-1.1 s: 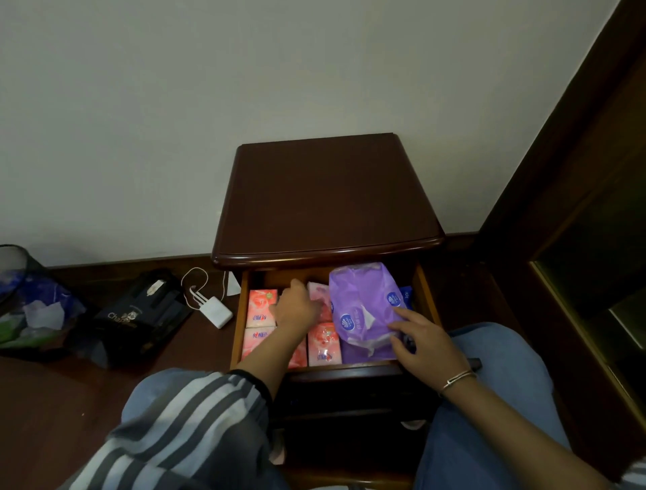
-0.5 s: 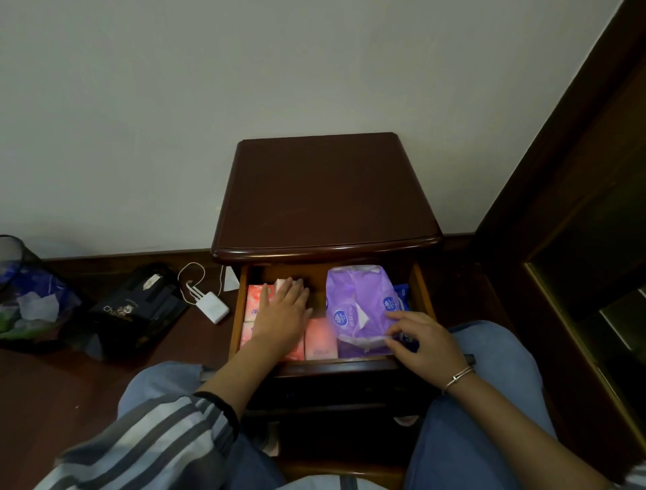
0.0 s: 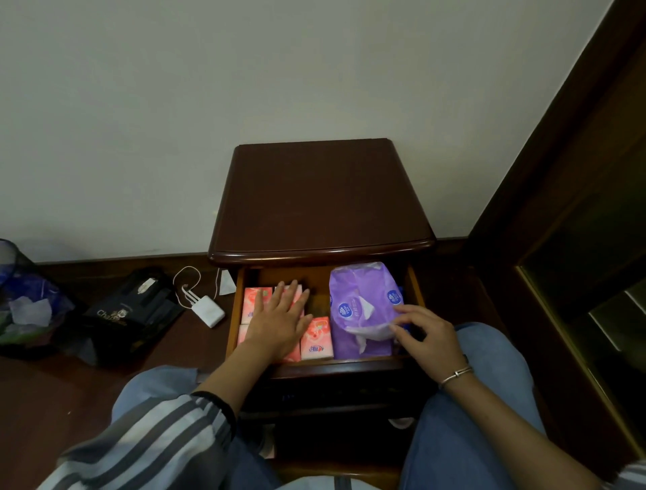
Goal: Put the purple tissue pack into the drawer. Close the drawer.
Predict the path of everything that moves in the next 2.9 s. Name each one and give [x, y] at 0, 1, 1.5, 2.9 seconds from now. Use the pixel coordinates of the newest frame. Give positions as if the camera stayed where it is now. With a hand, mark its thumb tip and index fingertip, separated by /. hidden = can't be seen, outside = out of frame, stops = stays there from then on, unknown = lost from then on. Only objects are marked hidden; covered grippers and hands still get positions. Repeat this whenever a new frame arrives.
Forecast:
purple tissue pack: [364, 300] [329, 289] [328, 291] hidden
wooden drawer with pink and purple tissue packs: [326, 346] [326, 346] [332, 346] [326, 270]
left hand: [309, 313]/[306, 285] [303, 318]/[291, 286] [284, 382]/[276, 310] [271, 390]/[285, 411]
right hand: [395, 330]/[395, 327] [354, 303]/[349, 299] [392, 379]/[387, 319] [387, 382]/[374, 390]

